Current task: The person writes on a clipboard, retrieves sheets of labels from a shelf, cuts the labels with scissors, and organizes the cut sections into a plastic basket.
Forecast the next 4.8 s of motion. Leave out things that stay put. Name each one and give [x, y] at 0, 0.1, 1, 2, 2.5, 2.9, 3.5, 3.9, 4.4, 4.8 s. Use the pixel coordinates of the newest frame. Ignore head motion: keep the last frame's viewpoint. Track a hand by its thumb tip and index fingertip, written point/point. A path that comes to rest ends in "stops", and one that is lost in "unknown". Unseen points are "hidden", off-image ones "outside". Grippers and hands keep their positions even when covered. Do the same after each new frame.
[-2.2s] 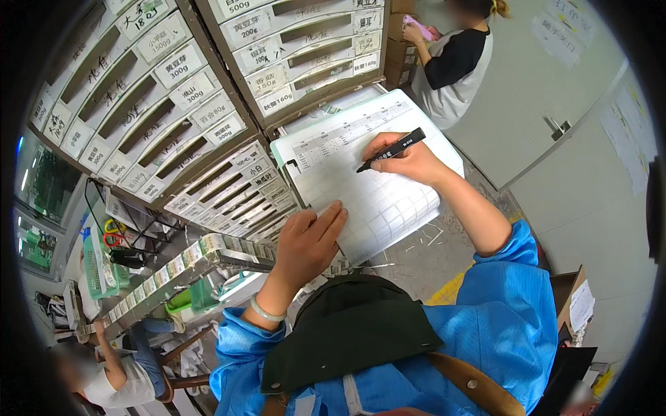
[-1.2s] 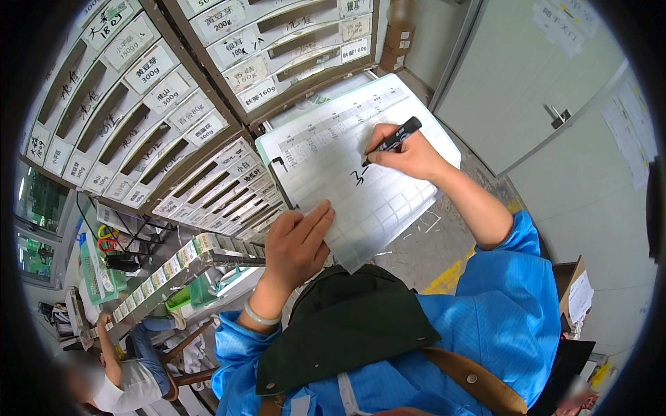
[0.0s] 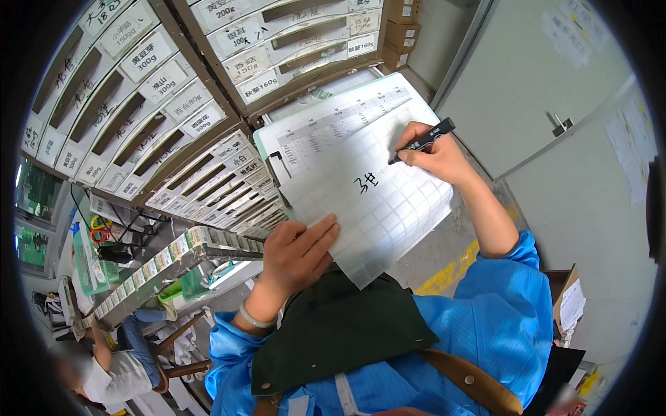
black marker pen: [424, 140] [419, 140] hidden [431, 163] [400, 244] [423, 246] [504, 173] [489, 149] [483, 147] [495, 187]
label sheet with handwriting on its back: [366, 203] [365, 198] [356, 219] [103, 319] [70, 268] [85, 262] stops
mint green clipboard with form: [343, 137] [343, 137] [343, 137] [343, 137] [343, 137] [343, 137] [343, 137] [343, 137] [362, 152] [359, 154]
left hand: [322, 248]/[334, 229] [319, 248]/[332, 229] [324, 250]/[335, 233] [85, 343]/[80, 341] [75, 286]/[72, 284] [97, 276]/[91, 275] [189, 291]/[192, 290] [250, 256]/[255, 257] [282, 239]/[297, 247] [304, 250]/[310, 260]
right hand: [402, 157]/[403, 154] [398, 159]/[399, 156] [424, 162]/[420, 157] [420, 163]/[419, 163] [389, 246]/[379, 242] [417, 249]/[404, 235] [487, 159]/[503, 143] [472, 136]/[481, 124] [468, 136]/[472, 126] [482, 170]/[492, 164]

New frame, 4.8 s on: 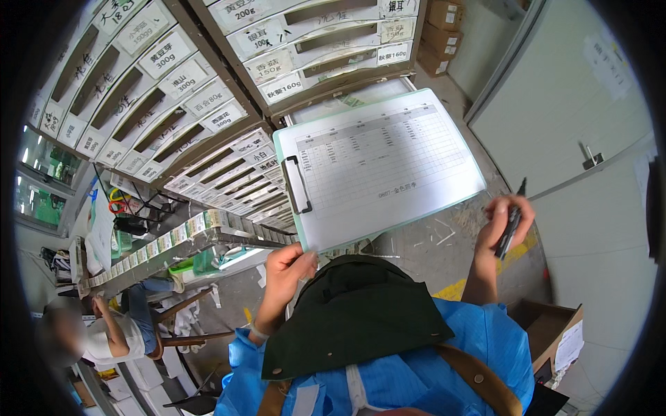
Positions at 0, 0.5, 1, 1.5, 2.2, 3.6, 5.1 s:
black marker pen: [511, 223] [413, 232] [404, 241] [453, 174] [425, 10] [421, 7] hidden
white drawer labeled 黄豆芽 200g: [291, 4] [291, 4] [291, 4] [291, 4] outside [395, 61] [395, 61]
green printed label sheet: hidden hidden hidden hidden hidden outside [586, 26]
left hand: [309, 253]/[314, 263] [312, 242]/[318, 253] [298, 259]/[303, 266] [298, 261]/[303, 266] [279, 251]/[283, 251] [311, 51]/[335, 11] [281, 196]/[297, 180]
right hand: [501, 202]/[512, 197] [395, 221]/[400, 214] [392, 225]/[392, 222] [440, 161]/[406, 141] outside [437, 32]/[415, 15] unknown

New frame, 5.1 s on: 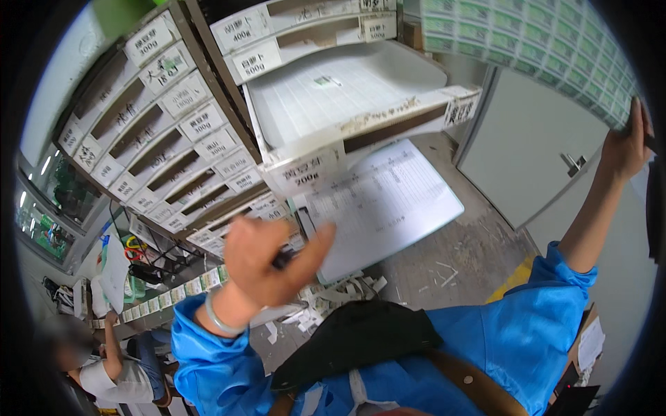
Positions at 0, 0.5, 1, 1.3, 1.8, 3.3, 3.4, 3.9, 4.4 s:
black marker pen: hidden [606, 220] [517, 278] [472, 282] [384, 303] [381, 220] [386, 215] [386, 189] [391, 201]
white drawer labeled 黄豆芽 200g: [380, 135] [336, 77] [322, 74] [322, 74] [322, 74] hidden hidden hidden hidden
green printed label sheet: [536, 47] [518, 197] [496, 134] [413, 130] [251, 247] [180, 362] [166, 347] [160, 348] [169, 361]
black marker cap: [283, 258] [326, 228] [348, 212] [344, 208] stops
left hand: [309, 240]/[324, 225] [287, 126]/[288, 120] [341, 221]/[356, 206] [372, 288]/[369, 234] [240, 324]/[225, 303] [171, 383]/[169, 377] [158, 372]/[158, 365] [156, 375]/[155, 370] [170, 384]/[167, 378]

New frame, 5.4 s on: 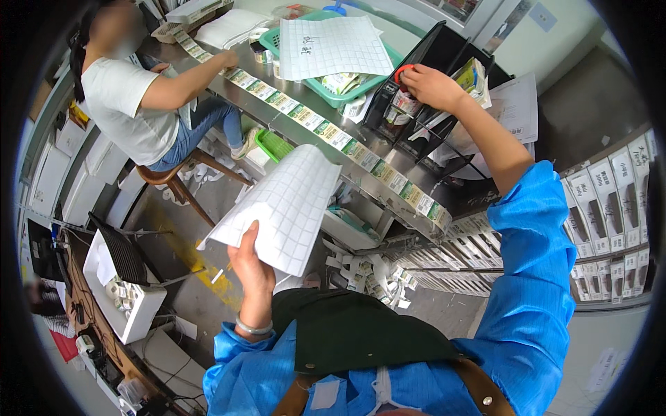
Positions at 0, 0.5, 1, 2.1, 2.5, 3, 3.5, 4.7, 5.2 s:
green printed label sheet: [281, 208] [285, 225] [294, 219] [369, 217] [344, 202] stops
red and yellow scissors: [406, 78] [437, 56] [445, 216] [430, 266] [426, 276] [395, 290] [391, 291] [382, 278] [380, 278]
left hand: [253, 225]/[248, 211] [259, 236]/[254, 223] [318, 251]/[318, 233] [365, 287]/[368, 286] [358, 254]/[357, 254] [360, 247]/[360, 251] [366, 249]/[364, 246] [366, 250]/[364, 239] [364, 250]/[362, 241]
right hand: [418, 91]/[415, 86] [462, 47]/[460, 44] [416, 228]/[423, 229] [402, 269]/[414, 267] [401, 277]/[411, 267] [383, 291]/[377, 299] [378, 294]/[377, 303] [371, 279]/[369, 293] [369, 279]/[368, 296]

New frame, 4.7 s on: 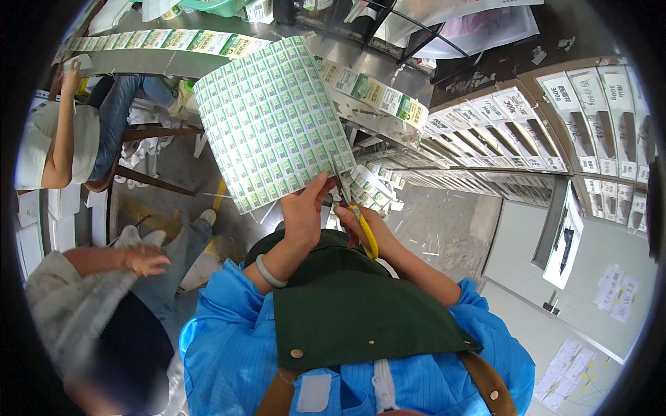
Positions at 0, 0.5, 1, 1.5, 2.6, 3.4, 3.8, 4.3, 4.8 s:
green printed label sheet: [273, 123] [273, 125] [266, 128] [263, 134] [268, 135] [270, 138] [265, 145] [278, 128] [300, 126]
red and yellow scissors: [351, 207] [349, 208] [345, 208] [344, 204] [342, 189] [340, 186] [341, 188] [355, 201] [357, 198]
left hand: [321, 176]/[317, 162] [318, 176]/[315, 164] [312, 174]/[313, 169] [311, 176]/[314, 179] [317, 184]/[319, 185] [321, 190]/[325, 192] [323, 198]/[322, 187] [328, 203]/[324, 185] [325, 187]/[316, 169]
right hand: [338, 210]/[343, 224] [335, 211]/[343, 228] [330, 211]/[338, 228] [329, 211]/[342, 225] [327, 192]/[339, 213] [327, 187]/[336, 206] [328, 193]/[343, 212] [347, 205]/[353, 225] [350, 199]/[351, 223]

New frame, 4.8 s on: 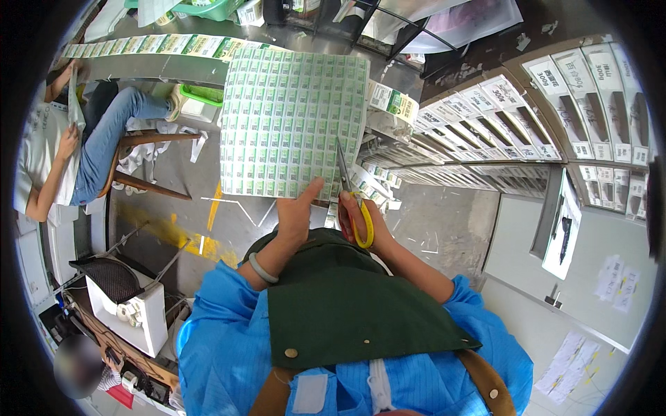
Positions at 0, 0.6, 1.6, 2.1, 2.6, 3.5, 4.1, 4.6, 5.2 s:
left hand: [320, 184]/[310, 167] [321, 186]/[310, 169] [324, 179]/[313, 161] [327, 183]/[317, 164] [327, 183]/[316, 163] [292, 191]/[282, 169] [287, 196]/[278, 170] [286, 202]/[276, 171] [284, 204]/[276, 173]
right hand: [344, 195]/[347, 219] [344, 191]/[342, 222] [347, 189]/[344, 213] [350, 191]/[342, 215] [350, 193]/[342, 217] [342, 208]/[355, 228] [349, 208]/[362, 219] [350, 209]/[365, 217] [350, 209]/[368, 217]

